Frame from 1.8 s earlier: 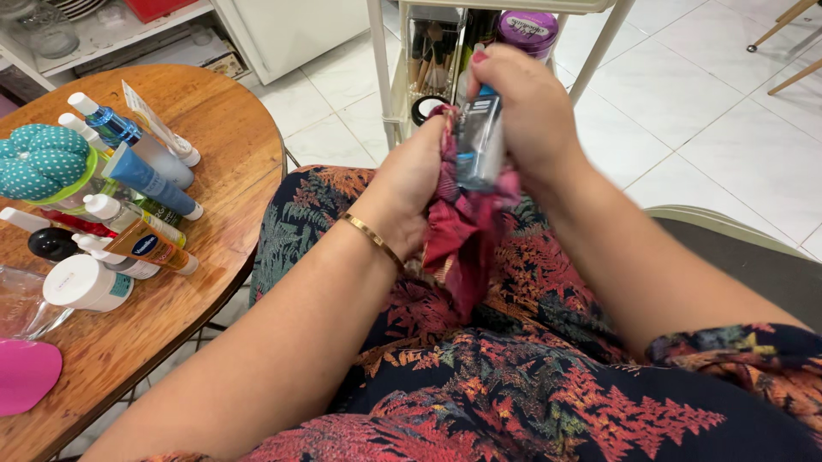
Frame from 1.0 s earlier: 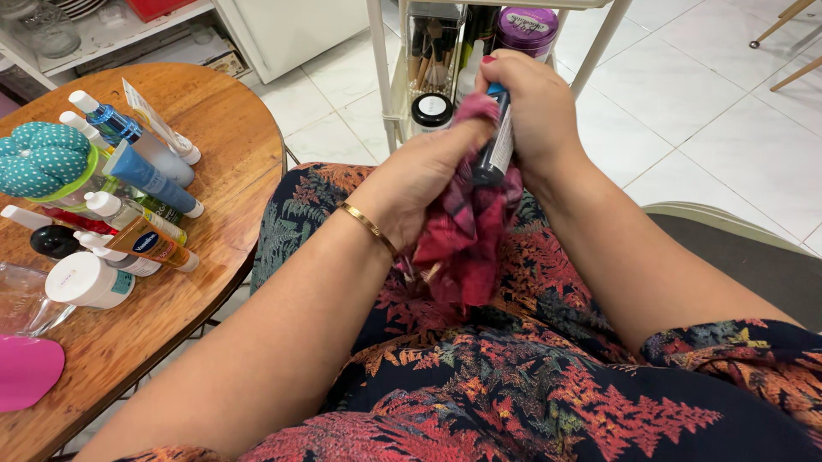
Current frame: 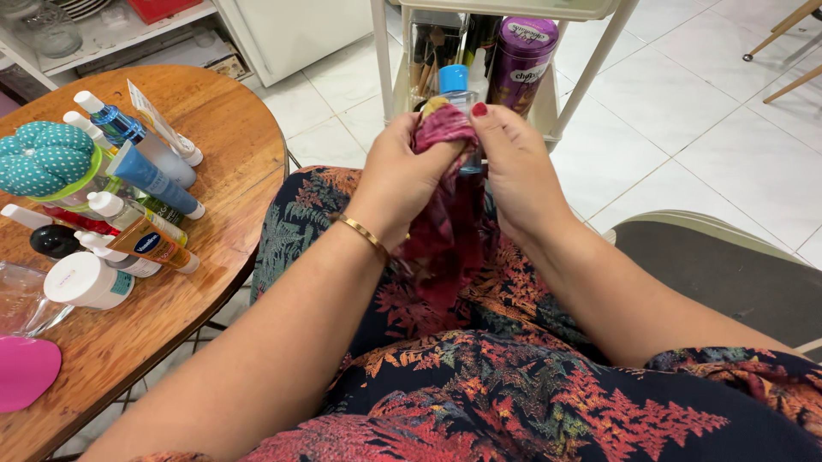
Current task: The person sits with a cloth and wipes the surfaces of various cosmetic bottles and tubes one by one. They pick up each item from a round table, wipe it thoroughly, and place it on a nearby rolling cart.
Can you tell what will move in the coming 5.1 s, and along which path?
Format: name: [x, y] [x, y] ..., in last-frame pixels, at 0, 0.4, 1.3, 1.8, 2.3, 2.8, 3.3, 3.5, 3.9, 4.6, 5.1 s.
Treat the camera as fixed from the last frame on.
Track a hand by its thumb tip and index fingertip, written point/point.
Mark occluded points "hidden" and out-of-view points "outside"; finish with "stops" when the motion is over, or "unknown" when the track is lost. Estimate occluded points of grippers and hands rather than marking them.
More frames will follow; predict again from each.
red-pink patterned cloth: [444, 205] [437, 207] [437, 213] [425, 185] [424, 179] [418, 176] [406, 177] [367, 201] [342, 194] [359, 182] [427, 187]
small clear bottle with blue cap: [459, 105] [450, 112] [430, 91] [435, 43] outside outside outside stops
blue tube with white cap: [154, 181] [154, 181] [154, 181] [154, 181] [154, 181] [154, 181] [154, 181] [154, 181] hidden hidden [396, 111]
left hand: [455, 136]/[451, 129] [426, 99]/[441, 107] [433, 104]/[437, 106] [406, 78]/[404, 88] [402, 79]/[405, 85] [395, 81]/[398, 85] [370, 87]/[377, 89] [314, 94]/[309, 92] [172, 136]/[124, 118] [281, 95]/[275, 99] [385, 90]/[386, 99]
right hand: [478, 110]/[453, 116] [440, 146]/[431, 114] [441, 126]/[457, 72] [435, 95]/[453, 54] outside outside outside [306, 150]/[297, 107] [290, 148]/[272, 128] [306, 96]/[289, 103] [411, 84]/[398, 97]

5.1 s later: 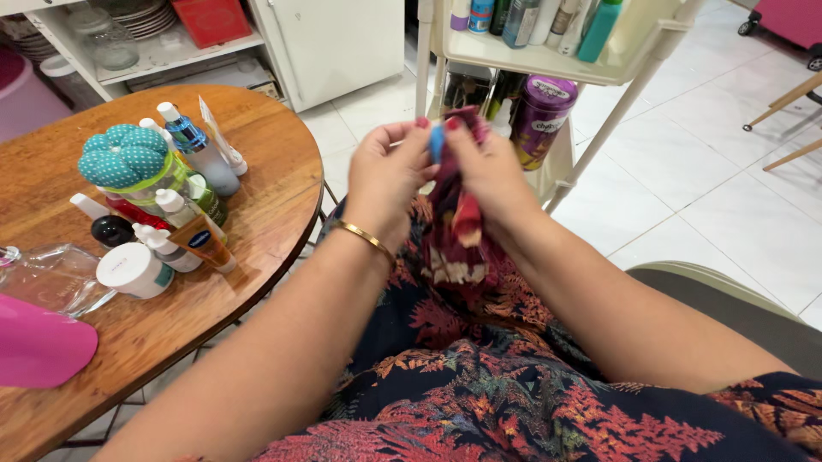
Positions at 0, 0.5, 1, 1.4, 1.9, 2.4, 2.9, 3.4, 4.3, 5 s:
red-pink patterned cloth: [456, 212] [472, 219] [462, 230] [468, 234] [450, 236] [448, 235] [460, 250] [458, 237] [450, 241] [474, 234]
blue tube with white cap: [437, 144] [467, 140] [445, 181] [458, 198] [447, 169] [463, 151] [464, 163] [474, 147] [452, 154] [464, 176]
left hand: [428, 125]/[427, 133] [466, 153]/[470, 152] [454, 143]/[451, 152] [454, 162]/[452, 170] [443, 143]/[440, 153] [450, 137]/[452, 150] [450, 129]/[465, 154] [457, 138]/[472, 156] [440, 132]/[454, 153] [467, 132]/[472, 180]
right hand: [452, 122]/[438, 132] [478, 116]/[471, 133] [478, 163]/[483, 151] [486, 156]/[486, 148] [459, 177]/[469, 174] [458, 192]/[463, 182] [487, 179]/[494, 178] [474, 191]/[473, 177] [462, 216]/[460, 199] [496, 152]/[499, 148]

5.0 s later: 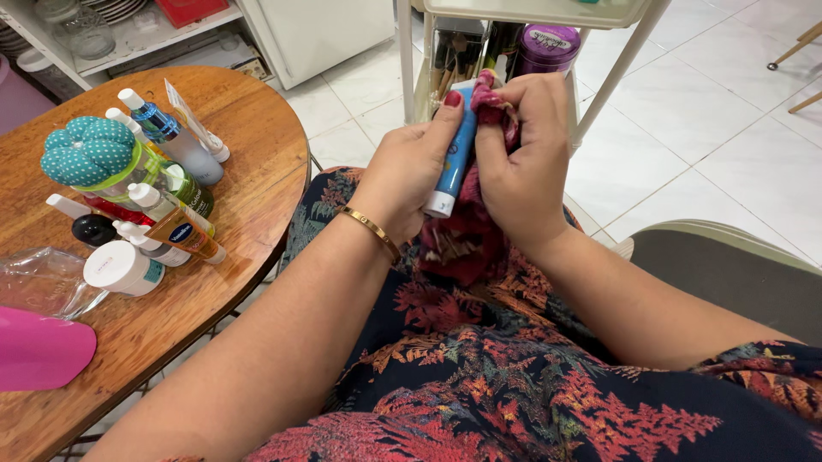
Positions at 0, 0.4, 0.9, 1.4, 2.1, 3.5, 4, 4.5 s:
red-pink patterned cloth: [467, 212] [460, 217] [462, 215] [459, 218] [460, 233] [482, 195] [506, 190] [491, 201]
blue tube with white cap: [455, 148] [453, 155] [446, 147] [441, 141] [400, 137] [462, 163] [469, 164] [470, 159]
left hand: [454, 97]/[464, 151] [453, 110]/[479, 136] [442, 95]/[472, 121] [429, 84]/[465, 108] [364, 101]/[402, 109] [462, 116]/[492, 136] [489, 130]/[484, 178] [482, 121]/[478, 174]
right hand: [487, 117]/[489, 114] [481, 124]/[484, 117] [473, 117]/[473, 93] [470, 132]/[459, 103] [477, 160]/[465, 158] [502, 98]/[506, 94] [540, 81]/[520, 105] [507, 103]/[493, 106]

